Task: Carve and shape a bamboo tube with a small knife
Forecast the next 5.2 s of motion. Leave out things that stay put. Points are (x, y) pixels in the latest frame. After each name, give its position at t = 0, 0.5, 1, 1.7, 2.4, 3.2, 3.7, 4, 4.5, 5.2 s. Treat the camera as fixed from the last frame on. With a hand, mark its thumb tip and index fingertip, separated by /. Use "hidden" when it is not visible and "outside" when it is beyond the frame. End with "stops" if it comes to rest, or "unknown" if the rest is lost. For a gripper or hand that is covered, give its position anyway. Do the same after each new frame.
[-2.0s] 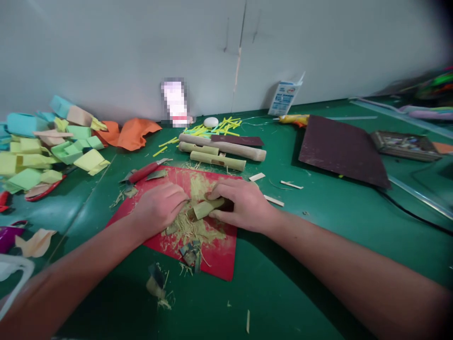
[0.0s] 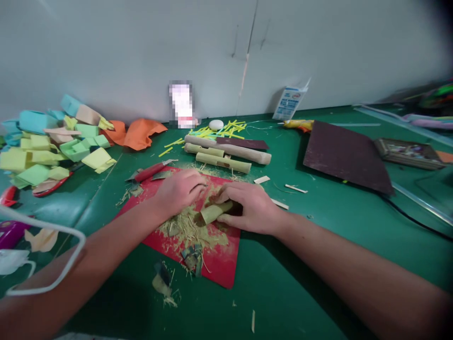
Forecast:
short bamboo tube with cut-out slot: (217, 211) (217, 211) (224, 216) (224, 212) (228, 205) (229, 206) (230, 208) (231, 207) (233, 207) (237, 208)
red cutting mat: (187, 221) (187, 221) (179, 226) (173, 228) (192, 211) stops
small thin scraping blade: (200, 187) (186, 210) (206, 200) (200, 201) (208, 194) (218, 183) (216, 182) (220, 187) (215, 193) (208, 204)
left hand: (204, 185)/(205, 187) (187, 209)/(192, 210) (208, 201)/(207, 204) (199, 200)/(205, 202) (208, 193)/(209, 196) (219, 182)/(218, 186) (217, 182)/(219, 184) (222, 186)/(221, 190) (214, 192)/(216, 195) (208, 202)/(209, 206)
right hand: (220, 217)/(220, 206) (221, 217)/(221, 208) (226, 222)/(223, 212) (227, 221)/(223, 209) (232, 210)/(233, 202) (232, 213)/(233, 204) (234, 213)/(231, 203) (235, 213)/(233, 204) (237, 215)/(234, 205) (243, 216)/(235, 206)

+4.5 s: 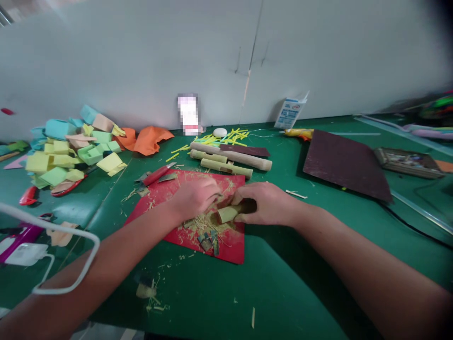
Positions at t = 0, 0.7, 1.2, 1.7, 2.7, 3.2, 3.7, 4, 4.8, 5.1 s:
short bamboo tube with cut-out slot: (235, 211) (239, 212) (240, 213) (245, 200) (241, 191) (242, 190) (241, 190) (240, 190) (217, 205) (218, 207)
small thin scraping blade: (219, 196) (212, 207) (208, 218) (218, 206) hidden hidden hidden hidden (204, 189) (203, 192)
left hand: (218, 196)/(220, 199) (211, 205)/(213, 209) (209, 215)/(212, 218) (217, 207)/(219, 210) (214, 222)/(217, 222) (237, 216)/(233, 217) (226, 222)/(226, 223) (221, 232)/(222, 232) (203, 190)/(209, 187) (204, 193)/(204, 190)
right hand: (239, 218)/(236, 209) (245, 218)/(238, 209) (247, 217)/(239, 210) (240, 204)/(238, 198) (239, 191)/(240, 191) (239, 190)/(239, 191) (238, 191)/(240, 192) (238, 192)/(238, 192) (219, 212)/(219, 204) (221, 214)/(219, 204)

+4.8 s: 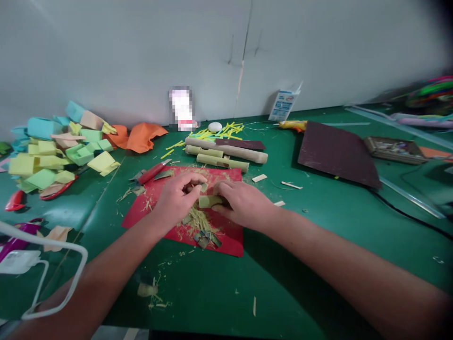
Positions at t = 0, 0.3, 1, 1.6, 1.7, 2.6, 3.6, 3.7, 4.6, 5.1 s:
short bamboo tube with cut-out slot: (214, 200) (216, 202) (220, 207) (220, 205) (221, 205) (221, 205) (205, 178) (206, 174) (200, 152) (206, 194)
small thin scraping blade: (201, 184) (201, 187) (200, 197) (202, 198) (202, 198) (211, 201) (163, 166) (165, 168) (167, 171) (173, 173)
left hand: (200, 186)/(206, 183) (201, 189)/(201, 186) (199, 196)/(204, 195) (201, 198)/(205, 198) (201, 200)/(205, 198) (216, 209)/(219, 199) (161, 169)/(165, 167) (163, 169)/(166, 168) (168, 172)/(171, 171) (174, 175)/(177, 171)
right hand: (217, 207)/(217, 198) (219, 208)/(217, 199) (225, 212)/(219, 203) (225, 211)/(221, 201) (227, 211)/(223, 202) (225, 210)/(224, 200) (213, 189)/(211, 180) (209, 186)/(210, 176) (193, 169)/(200, 161) (222, 198)/(216, 192)

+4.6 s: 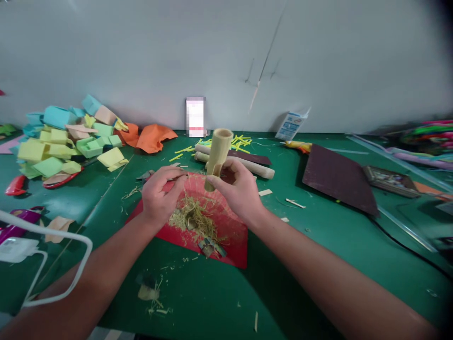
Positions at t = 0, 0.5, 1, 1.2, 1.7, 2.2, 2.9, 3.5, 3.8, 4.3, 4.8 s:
short bamboo tube with cut-out slot: (217, 161) (215, 201) (221, 204) stops
small thin scraping blade: (183, 175) (189, 178) (198, 187) (198, 188) (199, 188) (201, 190) (201, 191) (200, 187) (198, 188) (203, 190) (203, 191)
left hand: (184, 176)/(187, 175) (189, 180)/(192, 176) (201, 190)/(203, 185) (202, 190)/(202, 187) (201, 189)/(203, 187) (206, 191)/(207, 193) (205, 189)/(205, 192) (205, 188)/(202, 186) (204, 188)/(199, 188) (205, 193)/(207, 187) (205, 192)/(208, 190)
right hand: (209, 176)/(215, 170) (230, 207)/(225, 200) (229, 213)/(228, 209) stops

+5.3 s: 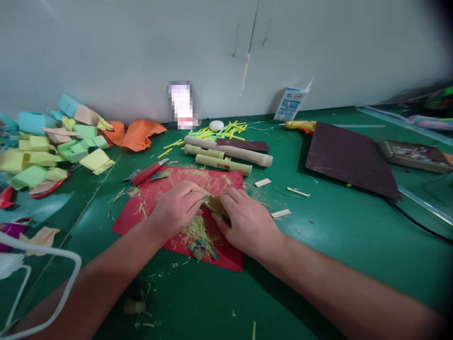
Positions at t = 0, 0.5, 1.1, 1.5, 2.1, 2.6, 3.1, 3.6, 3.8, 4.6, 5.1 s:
small thin scraping blade: (204, 197) (204, 197) (198, 192) (208, 200) (189, 184) (186, 185) (202, 194) (200, 191) (176, 171) (187, 184) (188, 187)
left hand: (201, 196)/(205, 195) (202, 196)/(206, 199) (202, 193)/(204, 197) (205, 197)/(207, 201) (193, 184)/(193, 187) (188, 183)/(187, 188) (203, 191)/(201, 197) (201, 188)/(198, 195) (182, 174)/(183, 174) (192, 187)/(191, 181) (191, 189)/(192, 186)
right hand: (217, 212)/(219, 206) (217, 212)/(219, 208) (217, 212)/(218, 209) (217, 213)/(217, 208) (216, 212)/(218, 206) (217, 213)/(219, 206) (217, 212)/(219, 206) (217, 213)/(219, 207) (224, 208)/(223, 203) (228, 209)/(221, 198) (221, 207)/(221, 199)

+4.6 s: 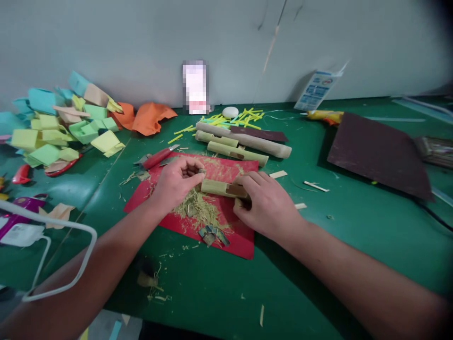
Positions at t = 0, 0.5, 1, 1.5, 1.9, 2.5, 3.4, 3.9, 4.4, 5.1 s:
small thin scraping blade: (201, 171) (202, 174) (215, 170) (252, 142) (192, 161) (200, 176) (204, 182) (204, 179) (171, 160) (181, 166)
left hand: (206, 174)/(204, 168) (205, 176)/(205, 173) (217, 172)/(217, 172) (251, 145)/(251, 145) (193, 163)/(193, 163) (202, 179)/(204, 171) (207, 184)/(203, 185) (207, 182)/(203, 182) (172, 163)/(168, 163) (168, 187)/(167, 191)
right hand: (241, 199)/(235, 187) (234, 197)/(234, 188) (234, 197)/(234, 189) (233, 198)/(233, 189) (232, 198)/(233, 188) (232, 198)/(233, 188) (232, 197)/(233, 189) (232, 196)/(233, 190) (233, 196)/(233, 189) (234, 202)/(235, 192)

